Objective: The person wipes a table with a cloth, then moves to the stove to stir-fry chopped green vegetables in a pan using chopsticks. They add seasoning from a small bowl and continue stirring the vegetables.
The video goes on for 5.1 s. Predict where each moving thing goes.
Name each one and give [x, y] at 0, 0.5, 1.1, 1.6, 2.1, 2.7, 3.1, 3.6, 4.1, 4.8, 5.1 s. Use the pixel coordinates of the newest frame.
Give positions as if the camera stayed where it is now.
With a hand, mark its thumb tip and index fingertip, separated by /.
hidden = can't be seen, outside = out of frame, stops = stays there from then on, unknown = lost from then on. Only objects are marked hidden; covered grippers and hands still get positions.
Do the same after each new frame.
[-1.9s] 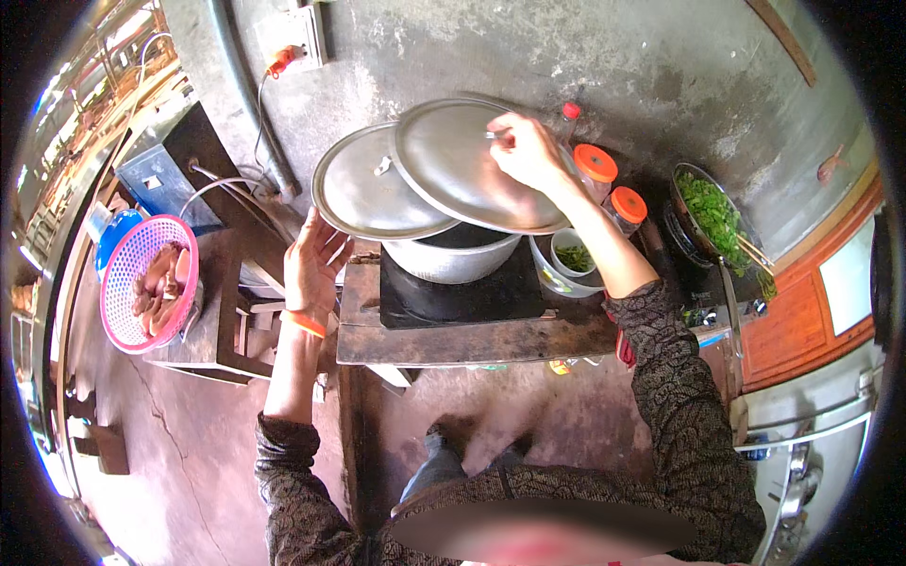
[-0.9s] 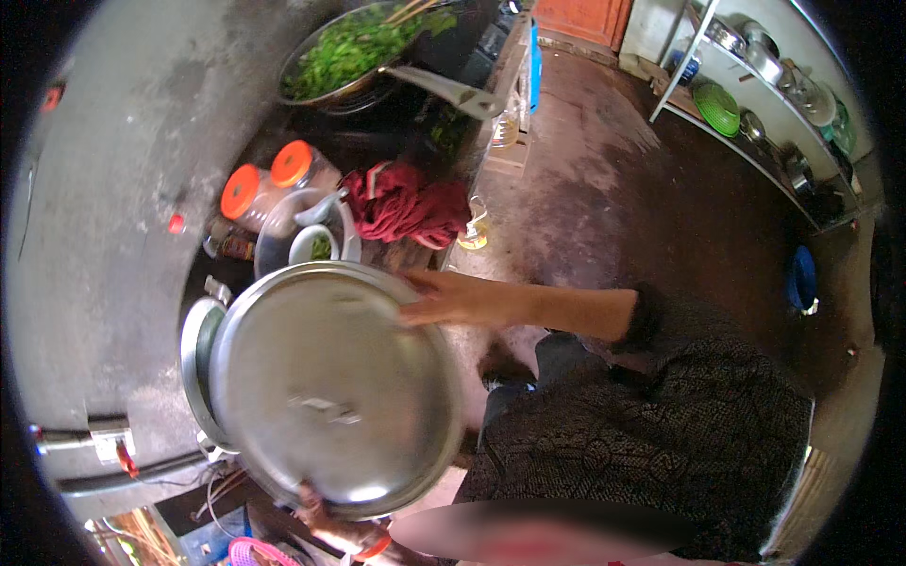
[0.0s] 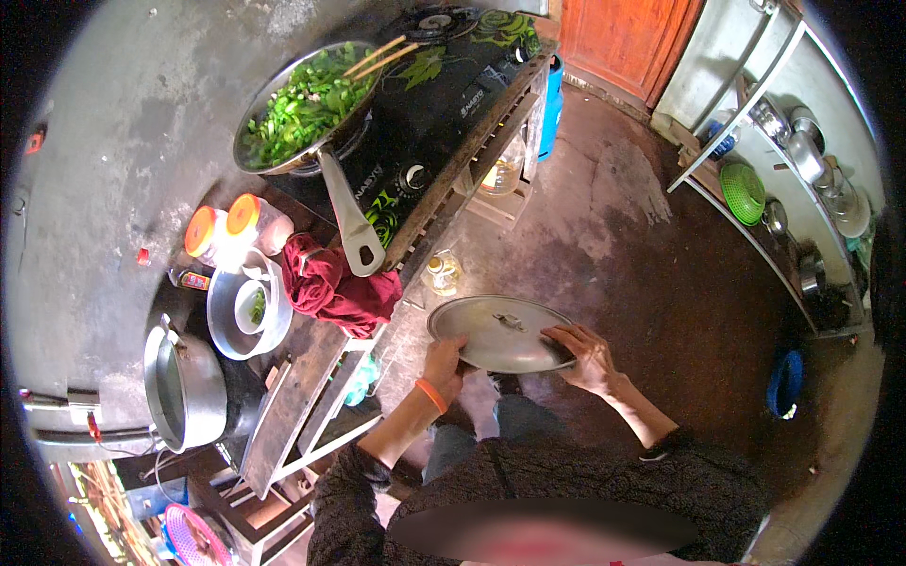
round metal pot lid: [504, 334] [497, 312] [462, 257] hidden hidden hidden hidden hidden hidden hidden hidden
aluminum pot of green soup: [184, 388] [184, 388] [184, 388] [184, 388] [184, 388] [197, 396] [191, 401] [207, 467] outside outside outside
left hand: [463, 331]/[469, 331] [460, 305]/[478, 304] [427, 427]/[441, 414] [353, 468]/[359, 458] [198, 467]/[198, 458] [173, 435]/[175, 432] [176, 443]/[178, 439] [221, 519]/[223, 515] outside outside outside
right hand: [558, 365]/[550, 331] [536, 324]/[535, 318] [472, 245]/[468, 242] [444, 339]/[447, 349] [207, 314]/[211, 310] [190, 312]/[192, 314] [185, 333]/[186, 333] [168, 389]/[174, 388] [248, 555]/[257, 556] outside outside

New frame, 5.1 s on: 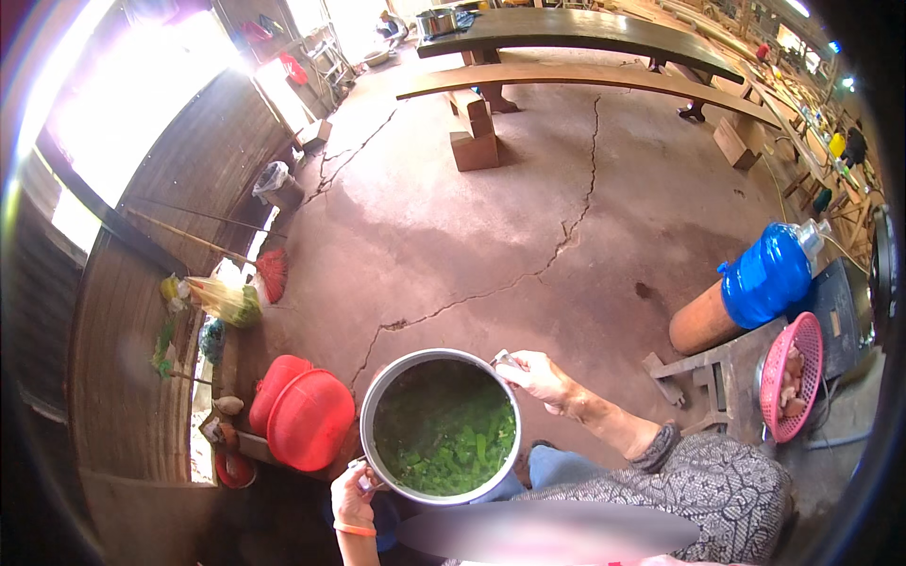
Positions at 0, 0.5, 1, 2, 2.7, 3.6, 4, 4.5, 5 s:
aluminum pot of green soup: [440, 426] [350, 249] [319, 123] [332, 45] [370, 2] outside outside outside hidden
left hand: [363, 464]/[366, 462] [299, 301]/[302, 303] [297, 170]/[300, 173] [307, 76]/[309, 77] [353, 26]/[355, 28] [423, 4]/[424, 6] [423, 3]/[426, 6] [390, 46]/[388, 50] [407, 63]/[406, 64]
right hand: [498, 368]/[497, 373] [405, 222]/[407, 233] [343, 129]/[346, 139] [358, 51]/[357, 55] [393, 11]/[393, 15] [452, 0]/[451, 3] outside/[455, 1] [389, 9]/[392, 12] [353, 46]/[361, 52]

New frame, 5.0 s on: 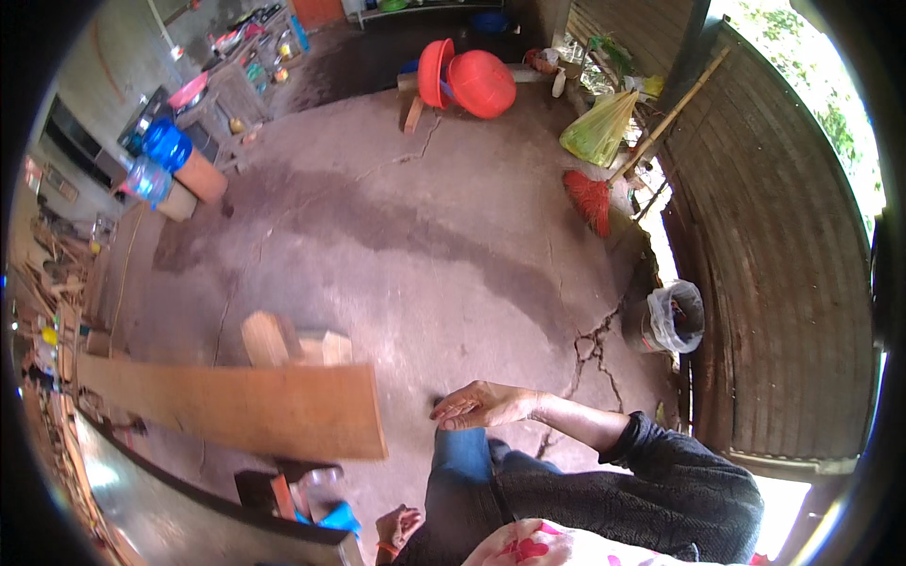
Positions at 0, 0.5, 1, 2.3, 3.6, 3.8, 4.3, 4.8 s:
left hand: [406, 509]/[412, 511] [387, 289]/[391, 293] [344, 187]/[347, 191] [278, 94]/[281, 98] [268, 23]/[270, 23] [262, 16]/[265, 16] [259, 3]/[264, 4] [259, 3]/[261, 4]
right hand: [447, 426]/[433, 420] [566, 289]/[569, 289] [489, 157]/[497, 159] [340, 43]/[345, 45] [317, 14]/[318, 15] [278, 2]/[279, 4] [250, 1]/[250, 4] outside

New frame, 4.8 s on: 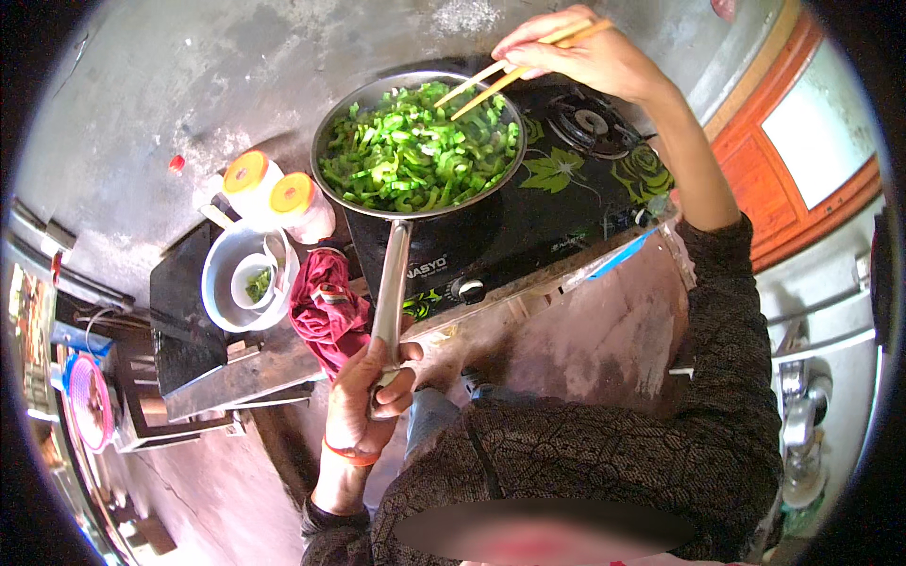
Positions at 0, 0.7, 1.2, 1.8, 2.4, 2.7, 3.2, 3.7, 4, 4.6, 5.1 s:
pair of wooden chopsticks: [517, 68] [453, 138] [518, 52] [486, 83] [372, 130] [458, 103] [419, 71] [529, 65] [546, 92] [472, 93] [498, 181]
left hand: [369, 339]/[403, 321] [379, 352]/[409, 329] [378, 350]/[408, 331] [383, 349]/[408, 325] [389, 350]/[413, 327] [384, 352]/[407, 337] [384, 354]/[404, 329] [378, 352]/[403, 342] [377, 351]/[397, 328] [384, 350]/[407, 327] [382, 353]/[411, 344]
right hand: [515, 60]/[503, 59] [438, 144]/[427, 139] [508, 37]/[496, 39] [466, 74]/[456, 83] [351, 132]/[353, 140] [431, 110]/[431, 118] [412, 62]/[410, 67] [528, 46]/[514, 52] [538, 81]/[531, 86] [458, 79]/[447, 83] [505, 189]/[493, 182]

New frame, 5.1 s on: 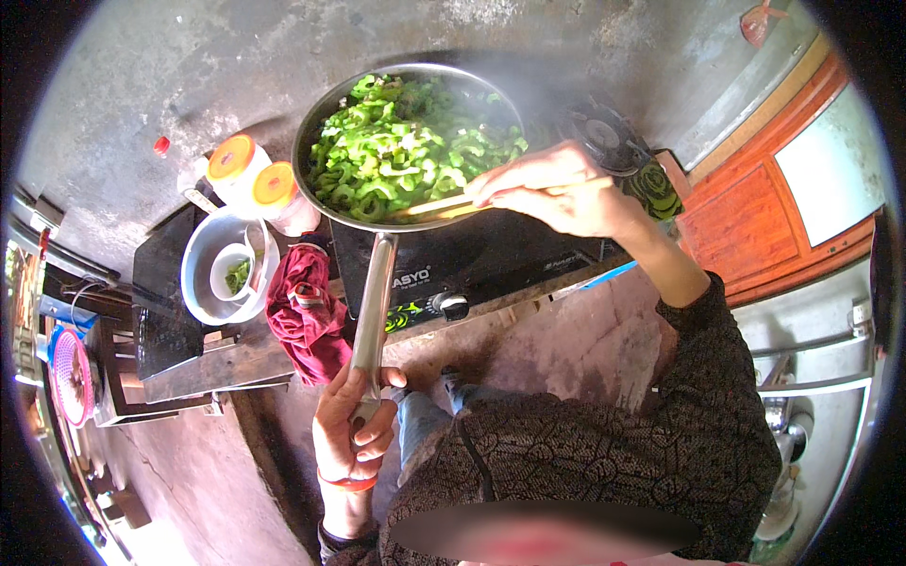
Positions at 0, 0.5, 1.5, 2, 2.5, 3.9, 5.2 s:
pair of wooden chopsticks: [488, 198] [462, 132] [599, 117] [538, 133] [496, 117] [460, 73] [426, 80]
left hand: [350, 367]/[381, 361] [350, 369]/[380, 350] [464, 308]/[458, 319] [465, 313]/[447, 323] [308, 366]/[380, 346] [360, 380]/[392, 355] [371, 339]/[414, 334]
right hand: [497, 204]/[485, 195] [467, 131]/[456, 127] [605, 81]/[589, 84] [516, 108]/[505, 116] [474, 86]/[461, 95] [462, 56]/[450, 60] [447, 52]/[441, 64]

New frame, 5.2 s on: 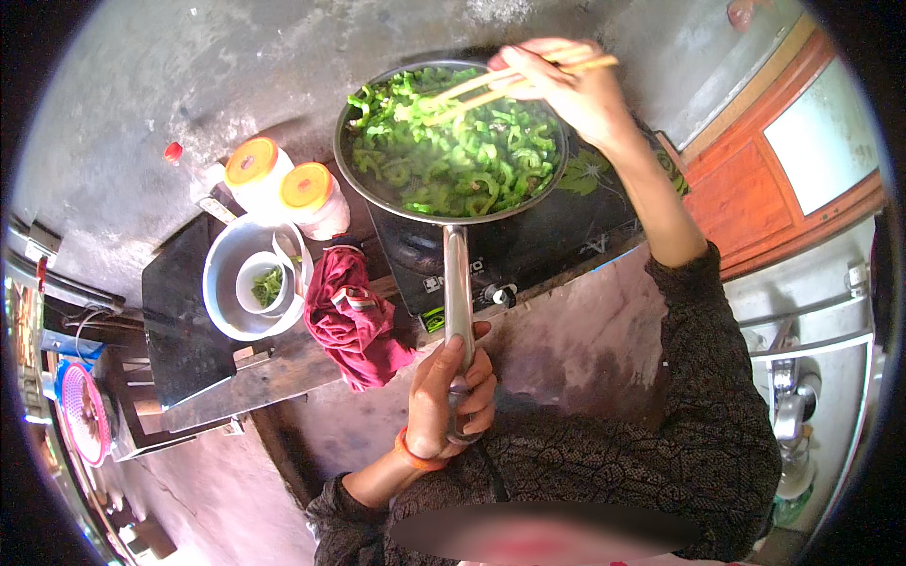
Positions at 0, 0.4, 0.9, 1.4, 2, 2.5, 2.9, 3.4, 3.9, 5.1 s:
frying pan of green vegetables: [452, 141] [448, 136] [450, 134] [457, 135] [465, 145] [464, 150] [466, 146] [455, 139] [459, 143] [133, 334]
pair of wooden chopsticks: [512, 85] [437, 121] [551, 150] [540, 191] [543, 213] stops
dark red cloth: [354, 317] [354, 317] [354, 317] [354, 317] [354, 317] [347, 321] [446, 355] [426, 305] [444, 319] [179, 440]
left hand: [451, 337]/[486, 327] [436, 329]/[471, 318] [437, 324]/[474, 317] [435, 329]/[460, 318] [462, 343]/[475, 344] [479, 345]/[487, 347] [466, 342]/[476, 347] [464, 346]/[468, 356] [481, 385]/[478, 381] [187, 473]/[191, 490]
right hand: [509, 56]/[499, 67] [420, 110]/[413, 114] [556, 141]/[541, 139] [519, 208]/[500, 151] [474, 330]/[415, 341] [351, 344]/[334, 323] [466, 325]/[447, 300] [427, 289]/[411, 294] [447, 280]/[421, 275] [163, 414]/[164, 415]

